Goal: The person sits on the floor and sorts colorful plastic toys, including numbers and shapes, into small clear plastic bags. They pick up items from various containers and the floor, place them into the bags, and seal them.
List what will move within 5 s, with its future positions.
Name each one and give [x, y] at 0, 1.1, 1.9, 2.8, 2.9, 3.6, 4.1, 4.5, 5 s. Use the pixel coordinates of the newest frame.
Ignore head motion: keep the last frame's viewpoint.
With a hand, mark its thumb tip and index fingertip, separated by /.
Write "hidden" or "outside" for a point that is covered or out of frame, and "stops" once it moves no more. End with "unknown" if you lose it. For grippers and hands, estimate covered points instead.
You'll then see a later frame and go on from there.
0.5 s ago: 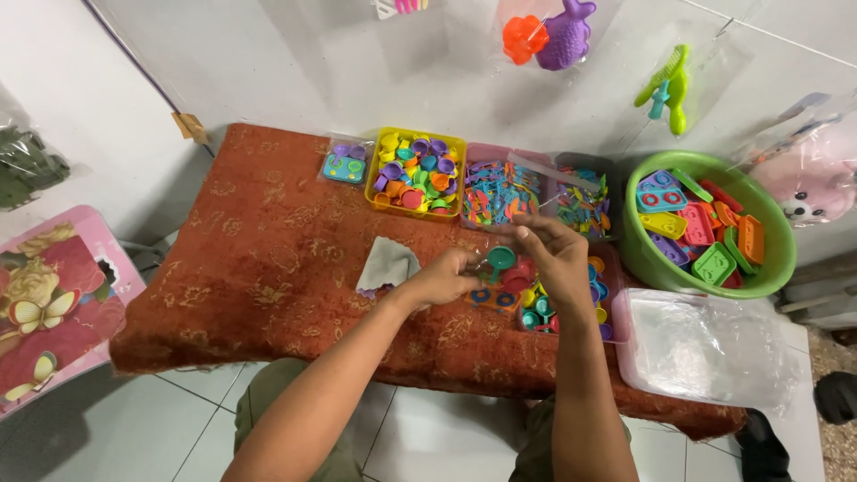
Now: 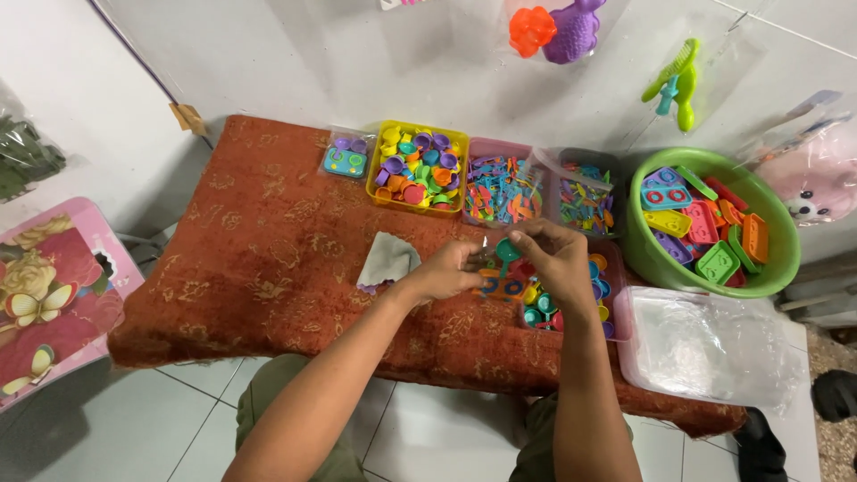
clear plastic bag with orange toy stove and teal and red pans: [508, 257] [495, 239] stops
left hand: [487, 286]/[499, 261] [489, 246]/[495, 220] [480, 231]/[485, 218] [492, 242]/[487, 216] [494, 239]/[489, 213] [484, 223]/[488, 215] [481, 216]/[485, 206] [479, 219]/[476, 212] [478, 217]/[476, 207]
right hand: [512, 234]/[512, 234] [521, 230]/[517, 237] [533, 220]/[522, 221] [520, 231]/[519, 225] [522, 228]/[522, 223] [523, 225]/[520, 217] [540, 215]/[527, 214] [532, 218]/[527, 217] [532, 219]/[531, 213]

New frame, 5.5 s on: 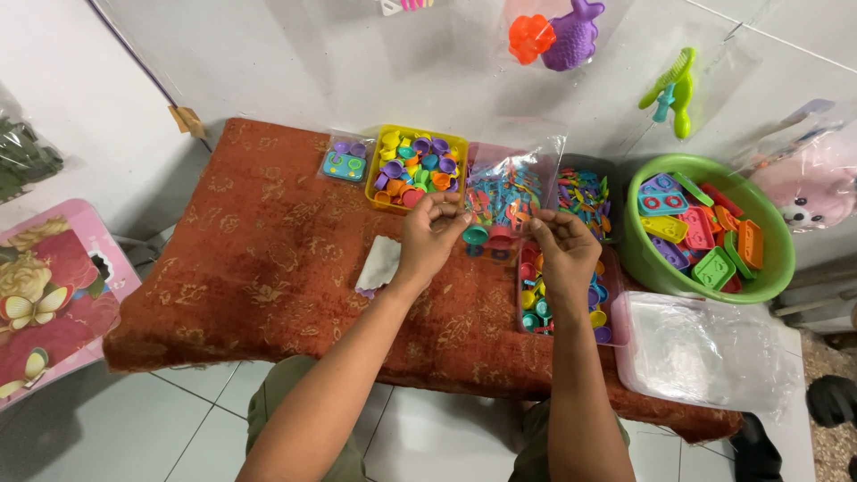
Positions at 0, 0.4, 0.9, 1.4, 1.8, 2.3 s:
clear plastic bag with orange toy stove and teal and red pans: [491, 232] [491, 232] [490, 235] [488, 242] [491, 250] [491, 238]
left hand: [468, 217]/[459, 197] [473, 220]/[472, 203] [469, 217]/[470, 214] [472, 220]/[471, 210] [480, 223]/[474, 192] [490, 237]/[481, 227]
right hand: [537, 222]/[539, 215] [525, 227]/[532, 215] [523, 224]/[521, 220] [522, 231]/[532, 220] [529, 231]/[538, 217] [526, 228]/[541, 200]

